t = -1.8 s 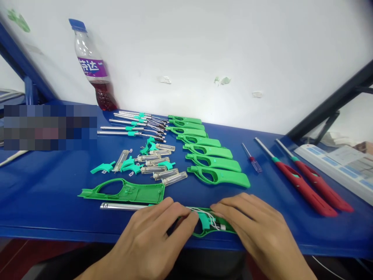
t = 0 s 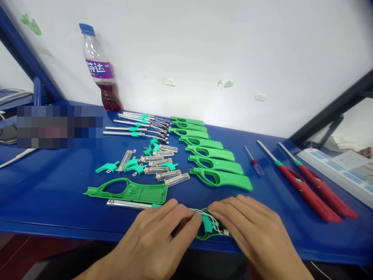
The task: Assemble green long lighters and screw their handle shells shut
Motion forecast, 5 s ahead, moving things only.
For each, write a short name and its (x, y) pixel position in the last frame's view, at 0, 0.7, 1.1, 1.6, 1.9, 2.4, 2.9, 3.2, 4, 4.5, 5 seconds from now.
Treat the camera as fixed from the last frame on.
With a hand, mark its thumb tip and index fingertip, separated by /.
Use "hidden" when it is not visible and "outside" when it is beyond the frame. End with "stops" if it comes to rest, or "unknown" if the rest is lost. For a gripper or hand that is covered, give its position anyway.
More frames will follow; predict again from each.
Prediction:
left hand: (188, 227)/(200, 221) (177, 216)/(202, 217) (175, 215)/(201, 214) (179, 216)/(201, 217) (187, 223)/(201, 220) (202, 232)/(203, 224) (201, 233)/(201, 225) (202, 235)/(204, 224) (160, 192)/(166, 197) (181, 211)/(197, 203) (178, 212)/(199, 215)
right hand: (220, 215)/(209, 214) (226, 229)/(223, 229) (227, 228)/(222, 231) (228, 228)/(223, 233) (226, 231)/(223, 234) (226, 232)/(221, 235) (217, 246)/(218, 232) (225, 232)/(220, 230) (223, 231)/(221, 214) (220, 235)/(214, 209) (222, 232)/(215, 213)

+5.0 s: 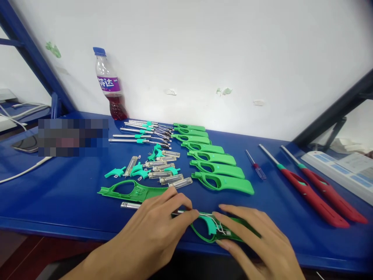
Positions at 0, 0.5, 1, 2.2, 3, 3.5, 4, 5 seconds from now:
clear gas tank: (181, 184) (181, 184) (181, 184) (181, 182) (188, 178) (183, 182) (171, 182) (243, 206)
small metal valve lever: (140, 178) (140, 178) hidden hidden (163, 177) (166, 181) (191, 190) (229, 205)
left hand: (181, 214)/(201, 217) (180, 214)/(199, 219) (173, 189)/(185, 187) (137, 174)/(137, 183) (162, 173)/(172, 178) (170, 176)/(166, 185) (160, 178)/(137, 195) (197, 212)/(214, 217)
right hand: (223, 234)/(216, 216) (225, 236)/(216, 219) (231, 233)/(223, 216) (187, 179)/(183, 180) (185, 180)/(183, 179) (183, 184)/(182, 183) (190, 183)/(169, 189) (229, 209)/(225, 199)

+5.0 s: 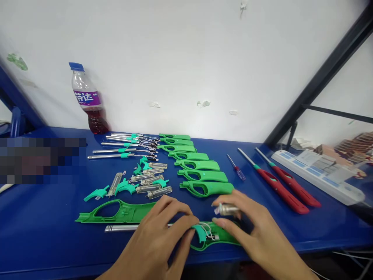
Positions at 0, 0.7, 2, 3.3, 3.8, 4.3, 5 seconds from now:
clear gas tank: (228, 210) (225, 227) (217, 220) (227, 217) stops
small metal valve lever: (217, 210) (215, 233) (206, 225) (215, 217) (215, 218) stops
left hand: (187, 223)/(203, 226) (175, 226)/(196, 225) (197, 226)/(204, 216) (193, 223)/(209, 213) (192, 222)/(209, 213) (192, 223)/(210, 213) (195, 223)/(209, 220)
right hand: (216, 214)/(213, 205) (218, 217)/(211, 223) (215, 210)/(209, 218) (225, 214)/(222, 222) (226, 215)/(222, 224) (225, 214)/(222, 224) (223, 219)/(219, 225)

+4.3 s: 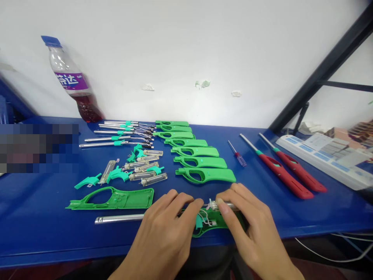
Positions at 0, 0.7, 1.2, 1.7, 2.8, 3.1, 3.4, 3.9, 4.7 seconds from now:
left hand: (185, 210)/(204, 200) (188, 210)/(204, 207) (189, 212)/(204, 208) (189, 213)/(204, 210) (189, 215)/(202, 210) (190, 214)/(203, 208) (197, 210)/(203, 209) (192, 209)/(204, 211) (189, 214)/(202, 210)
right hand: (220, 201)/(216, 211) (218, 206)/(214, 212) (216, 206)/(211, 209) (217, 207)/(210, 210) (216, 207)/(208, 207) (215, 207)/(208, 209) (218, 206)/(209, 205) (219, 208)/(209, 205) (216, 209)/(207, 206)

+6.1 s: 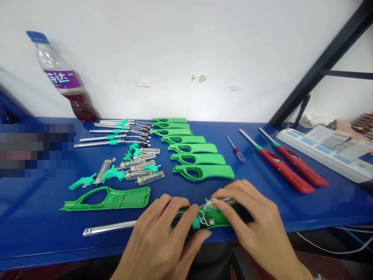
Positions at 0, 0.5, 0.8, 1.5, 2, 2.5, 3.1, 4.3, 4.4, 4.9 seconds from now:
open green lighter body with metal wand and trigger: (198, 220) (198, 220) (198, 220) (198, 219) (199, 218) (203, 218) (201, 213) (195, 219) (193, 218) (187, 219)
clear gas tank: (221, 202) (222, 205) (222, 204) (220, 204) (219, 209) (218, 211) (219, 210) (219, 210) (218, 210) (215, 210)
left hand: (200, 225)/(200, 210) (200, 225)/(201, 210) (199, 222)/(201, 210) (200, 221)/(202, 209) (200, 220)/(202, 209) (201, 223)/(203, 210) (200, 220)/(207, 219) (167, 223)/(186, 216) (158, 220)/(177, 212) (134, 222)/(148, 213)
right hand: (218, 198)/(214, 202) (222, 199)/(217, 203) (221, 198)/(217, 203) (216, 196)/(214, 204) (216, 206)/(211, 209) (217, 208)/(209, 209) (217, 207)/(212, 212) (229, 196)/(222, 197) (227, 199)/(221, 198) (206, 223)/(195, 213)

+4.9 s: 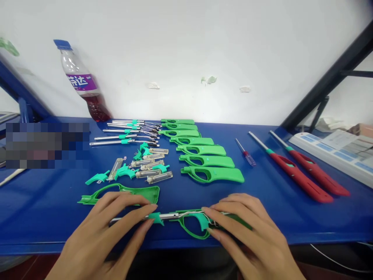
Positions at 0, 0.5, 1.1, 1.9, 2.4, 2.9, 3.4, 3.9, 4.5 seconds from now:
green handle shell half: (124, 191) (124, 191) (124, 191) (124, 191) (124, 191) (125, 195) (126, 198) (125, 188) (164, 202)
left hand: (145, 218)/(159, 211) (159, 220)/(178, 217) (174, 219)/(189, 219) (173, 219)/(189, 219) (170, 215)/(186, 212) unknown

